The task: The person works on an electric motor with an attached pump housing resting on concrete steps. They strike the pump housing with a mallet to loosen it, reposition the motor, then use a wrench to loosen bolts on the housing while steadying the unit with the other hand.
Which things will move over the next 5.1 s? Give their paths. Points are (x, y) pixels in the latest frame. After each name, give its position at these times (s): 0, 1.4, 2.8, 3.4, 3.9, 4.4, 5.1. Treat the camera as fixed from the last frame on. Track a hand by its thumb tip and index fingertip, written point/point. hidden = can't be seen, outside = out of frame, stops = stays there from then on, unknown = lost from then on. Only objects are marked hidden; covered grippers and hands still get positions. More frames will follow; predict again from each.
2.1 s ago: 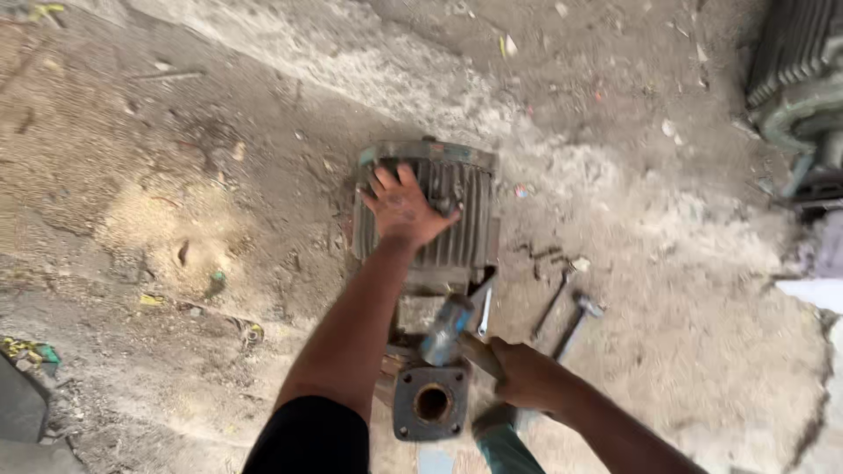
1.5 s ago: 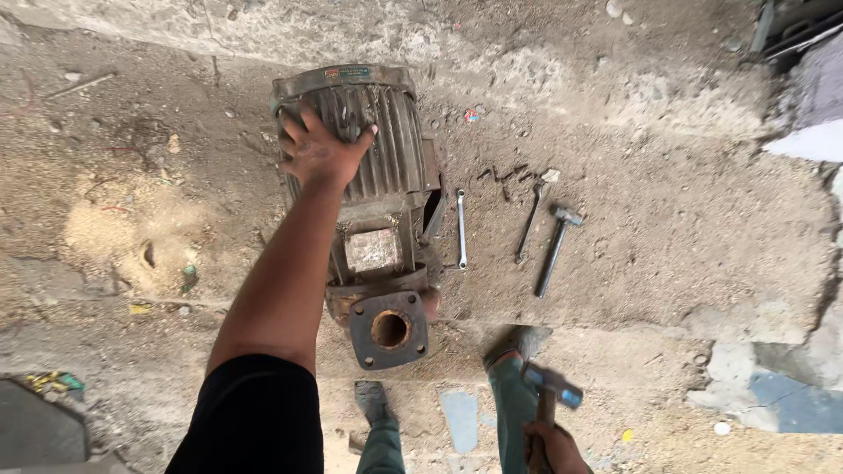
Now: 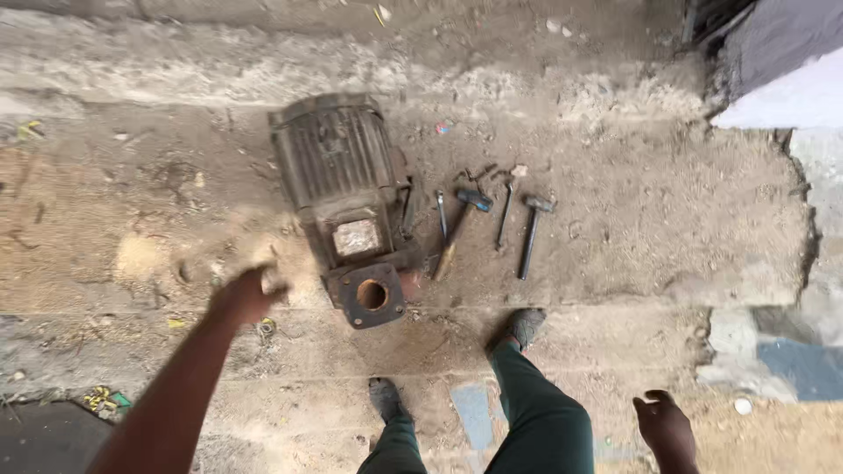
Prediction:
blue-headed mallet with wooden handle: (458, 230) (458, 230) (458, 230) (458, 230) (458, 230) (458, 230) (476, 224)
left hand: (290, 285)/(270, 264) (299, 451)/(297, 452) (351, 361)/(337, 349) (399, 306)/(344, 269) (373, 318)/(336, 283) (346, 358)/(325, 334) (368, 297)/(347, 280)

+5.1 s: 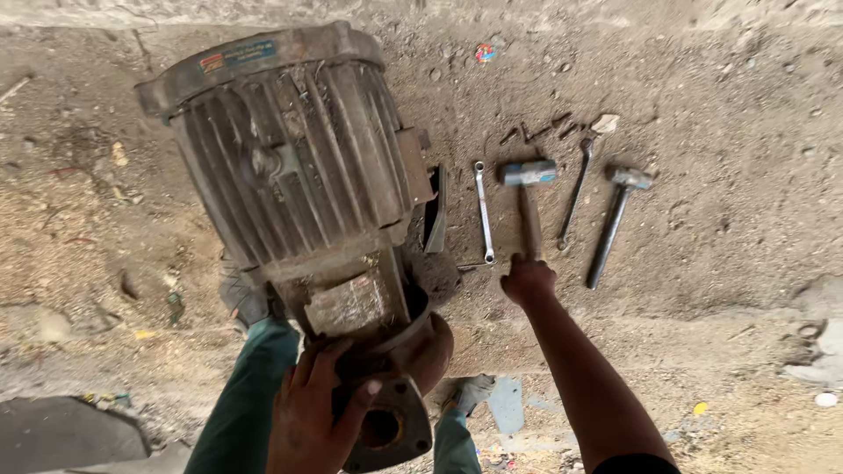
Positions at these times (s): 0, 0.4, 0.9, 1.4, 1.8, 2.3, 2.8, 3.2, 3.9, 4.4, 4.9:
ribbed electric motor with pump housing: (320, 244) (313, 246) (313, 241) (324, 239) (318, 242) (322, 234) (316, 224) (304, 230) (308, 228) stops
long dark offset ring spanner: (576, 194) (576, 194) (590, 198) (502, 291) (495, 294) (488, 288) (439, 270) (439, 267) (415, 250) (452, 266) (396, 241)
left hand: (373, 384)/(341, 342) (395, 390)/(361, 350) (387, 387)/(348, 363) (392, 375)/(353, 352) (397, 365)/(362, 346) (375, 353)/(357, 349) (344, 360)/(329, 357) (353, 358)/(335, 356) stops
right hand: (502, 272)/(510, 255) (573, 221)/(589, 213) (582, 226)/(583, 223) (512, 307)/(510, 294) (505, 301)/(499, 291) (491, 292)/(482, 285) (427, 282)/(421, 262) (428, 288)/(423, 277) (429, 261)/(418, 252) (444, 282)/(437, 274) (396, 306)/(385, 265)

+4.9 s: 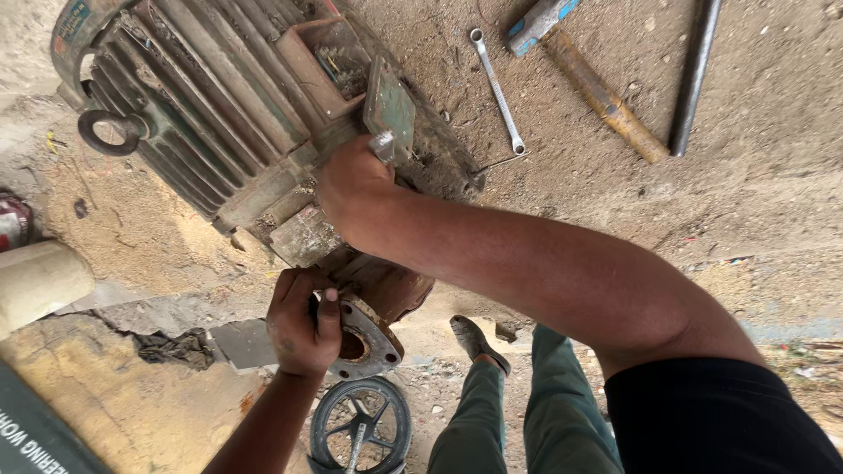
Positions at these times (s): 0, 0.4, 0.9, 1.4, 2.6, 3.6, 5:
ribbed electric motor with pump housing: (261, 169) (257, 169) (261, 171) (260, 170) (266, 170) (271, 167) (288, 172)
long dark offset ring spanner: (369, 161) (393, 141) (423, 167) (420, 148) (444, 182) (414, 174) (378, 185)
left hand: (331, 285)/(328, 286) (330, 285)/(328, 286) (328, 287)/(327, 289) (329, 288)/(328, 291) (335, 281)/(331, 286) (353, 266)/(344, 267) (344, 272)/(336, 278)
right hand: (391, 228)/(375, 188) (406, 205)/(392, 186) (442, 165)/(425, 160) (431, 164)/(418, 159) (472, 192)/(460, 180) (411, 192)/(419, 178) (369, 207)/(368, 187)

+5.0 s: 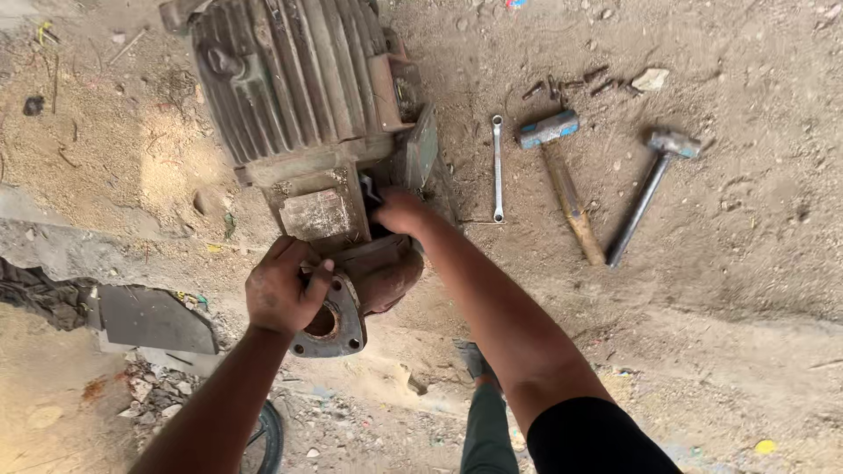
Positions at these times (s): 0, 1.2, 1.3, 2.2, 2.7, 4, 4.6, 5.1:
long dark offset ring spanner: (379, 199) (547, 203) stops
shiny silver ring spanner: (498, 169) (499, 165) (503, 166) (423, 199) (419, 189) (432, 171) (429, 202) (429, 200)
left hand: (325, 260)/(313, 263) (329, 271)/(314, 270) (330, 271)/(315, 271) (324, 264)/(310, 269) (324, 263)/(309, 268) (343, 261)/(326, 262) (340, 263)/(324, 266) (345, 261)/(333, 261)
right hand: (363, 214)/(365, 198) (495, 174)/(504, 172) (499, 178)/(504, 176) (424, 204)/(420, 193) (415, 233)/(416, 228) (413, 204)/(417, 204) (439, 213)/(418, 183) (439, 203)/(422, 192)

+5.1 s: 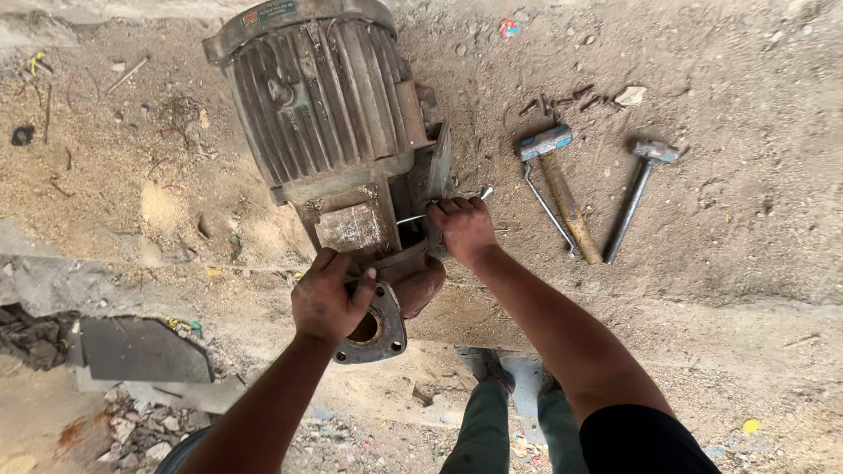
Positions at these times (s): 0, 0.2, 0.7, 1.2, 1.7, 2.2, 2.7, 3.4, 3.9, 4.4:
shiny silver ring spanner: (441, 211) (446, 209) (451, 203) (451, 225) (435, 192) (441, 209) (435, 218) (439, 213) stops
left hand: (371, 272)/(358, 273) (374, 271)/(361, 268) (380, 272)/(363, 272) (369, 285)/(358, 272) (366, 282)/(350, 287) (368, 280)/(352, 286) (365, 278)/(349, 283) (365, 275)/(350, 281) (358, 274)/(341, 282) (356, 273)/(339, 278)
right hand: (451, 213)/(434, 204) (454, 216)/(437, 203) (458, 220)/(432, 200) (427, 247)/(429, 243) (446, 202)/(422, 193) (450, 215)/(424, 207) (427, 233)/(430, 229) (451, 230)/(425, 207) (449, 221)/(437, 210) (441, 224)/(428, 209)

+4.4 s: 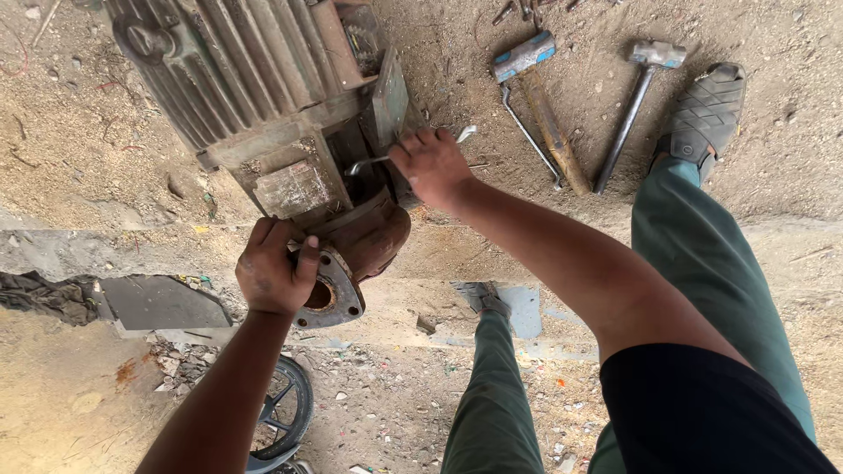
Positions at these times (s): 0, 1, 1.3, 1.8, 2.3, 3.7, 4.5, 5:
shiny silver ring spanner: (408, 153) (471, 107) (469, 101) (492, 146) (430, 162) (410, 152) (413, 153) (412, 160)
left hand: (314, 234)/(300, 239) (318, 237)/(306, 246) (319, 245)/(307, 250) (328, 240)/(314, 249) stops
right hand: (412, 166)/(395, 151) (487, 145)/(479, 104) (476, 106)/(477, 83) (495, 151)/(485, 142) (429, 170)/(426, 158) (426, 168)/(390, 157) (429, 163)/(404, 143) (432, 181)/(406, 159)

